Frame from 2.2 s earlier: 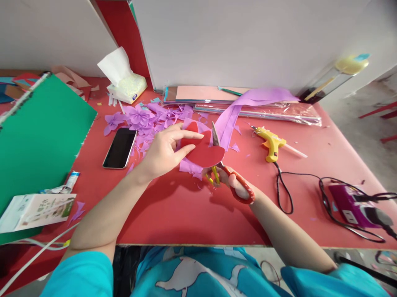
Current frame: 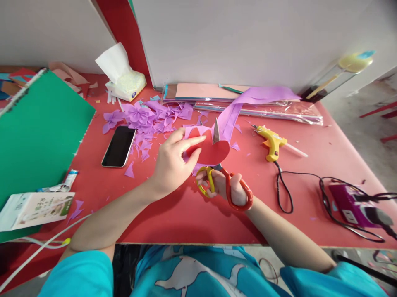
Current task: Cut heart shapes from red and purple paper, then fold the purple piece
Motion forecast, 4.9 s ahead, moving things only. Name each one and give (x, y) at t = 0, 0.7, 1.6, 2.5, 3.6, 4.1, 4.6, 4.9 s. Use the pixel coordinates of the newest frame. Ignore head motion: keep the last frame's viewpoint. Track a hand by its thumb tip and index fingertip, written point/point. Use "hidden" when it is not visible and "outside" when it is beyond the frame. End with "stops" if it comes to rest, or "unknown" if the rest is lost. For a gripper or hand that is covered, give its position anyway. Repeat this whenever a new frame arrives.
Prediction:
right hand: (240, 172)/(201, 182) (237, 173)/(199, 178) (235, 176)/(202, 180) (231, 176)/(208, 185) (226, 174)/(212, 186) (225, 175)/(213, 186) (222, 175)/(215, 189) (219, 170)/(216, 186)

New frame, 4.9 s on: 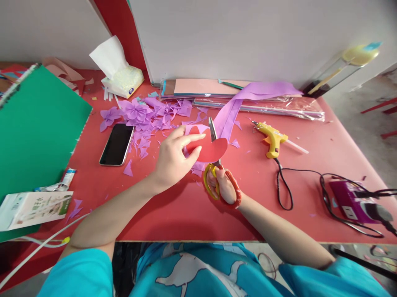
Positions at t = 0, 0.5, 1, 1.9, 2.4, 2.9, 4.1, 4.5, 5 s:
scissors with red and yellow handles: (218, 165) (216, 161) (220, 158) (241, 153) (242, 154) (241, 154) hidden (230, 152) (204, 146)
red paper heart with purple paper backing: (207, 146) (200, 149) (199, 171) (209, 163) (211, 161) (211, 160) (207, 159) (196, 142) (184, 126)
left hand: (197, 146)/(204, 136) (191, 147)/(199, 137) (191, 165)/(206, 162) (211, 155)/(211, 154) (205, 155)/(206, 140) (204, 156)/(205, 149) (206, 158)/(211, 149) (194, 142)/(197, 132) (182, 130)/(182, 116)
right hand: (218, 167)/(216, 183) (230, 158)/(202, 174) (213, 170)/(207, 173) (216, 159)/(222, 163) stops

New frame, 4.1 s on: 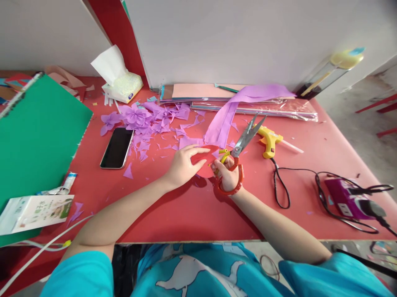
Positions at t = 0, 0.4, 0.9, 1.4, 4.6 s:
scissors with red and yellow handles: hidden (227, 153) (202, 148) (201, 155) (201, 162)
red paper heart with purple paper backing: (205, 160) (193, 144) (181, 129) (186, 133) (192, 137)
left hand: (204, 159)/(209, 150) (192, 144)/(195, 134) (180, 133)/(180, 120) (184, 136)/(184, 124) (191, 141)/(188, 129)

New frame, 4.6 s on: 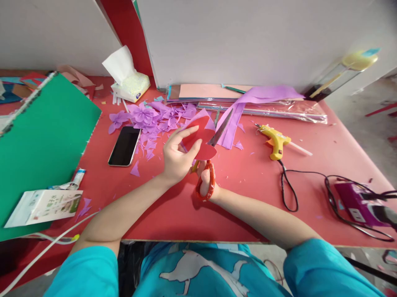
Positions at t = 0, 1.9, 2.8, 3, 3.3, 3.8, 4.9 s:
scissors with red and yellow handles: (208, 161) (207, 158) (201, 151) (200, 150) (204, 147) (213, 149) (214, 152)
red paper heart with purple paper backing: (201, 136) (199, 134) (188, 126) (184, 124) (183, 122) (187, 128) (194, 134)
left hand: (199, 140)/(197, 127) (196, 138)/(195, 125) (186, 131)/(188, 119) (183, 130)/(184, 118) (184, 128)/(181, 118) (183, 132)/(187, 118) (191, 136)/(195, 124)
right hand: (202, 173)/(193, 157) (200, 165)/(191, 158) (197, 155)/(191, 164) (196, 155)/(189, 165) (207, 151)/(193, 157) (221, 166)/(201, 156) (231, 169)/(199, 163)

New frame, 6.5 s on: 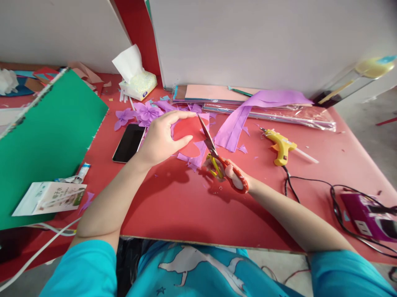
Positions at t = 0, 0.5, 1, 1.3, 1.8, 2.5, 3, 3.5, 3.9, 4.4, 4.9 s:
scissors with red and yellow handles: (215, 153) (214, 154) (214, 155) (214, 155) (213, 156) (213, 156) (213, 156) (221, 146) (227, 137) (243, 130) (245, 128)
red paper heart with purple paper backing: (189, 132) (187, 133) (187, 133) (187, 133) (186, 133) (185, 134) (185, 134) (182, 126) (196, 140) (203, 146) (206, 147)
left hand: (189, 137)/(197, 116) (188, 137)/(193, 112) (187, 138)/(193, 108) (187, 137)/(192, 107) (188, 138)/(191, 107) (183, 139)/(190, 105) (186, 138)/(188, 104) (186, 129)/(177, 83) (199, 142)/(190, 89) (202, 149)/(195, 107) (208, 151)/(199, 114)
right hand: (222, 165)/(209, 171) (221, 164)/(208, 173) (224, 166)/(207, 173) (219, 166)/(208, 174) (217, 165)/(218, 177) stops

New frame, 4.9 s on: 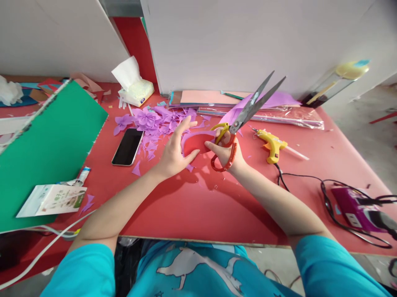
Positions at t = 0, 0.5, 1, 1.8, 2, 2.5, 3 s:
scissors with red and yellow handles: (234, 129) (221, 131) (224, 132) (214, 150) (214, 151) (211, 153) (211, 154)
red paper heart with purple paper backing: (198, 147) (200, 153) (189, 150) (186, 144) (189, 147) (190, 150) (193, 151)
left hand: (201, 150)/(190, 117) (201, 151)/(197, 152) (191, 142)/(188, 143) (184, 134)/(181, 133) (187, 138)/(183, 136) (188, 141)/(175, 134) (191, 142)/(174, 132)
right hand: (206, 141)/(217, 137) (202, 150)/(214, 144) (211, 146)/(217, 146) (215, 159)/(207, 158) (217, 160)/(206, 159) (220, 163)/(204, 166) (218, 159)/(207, 171)

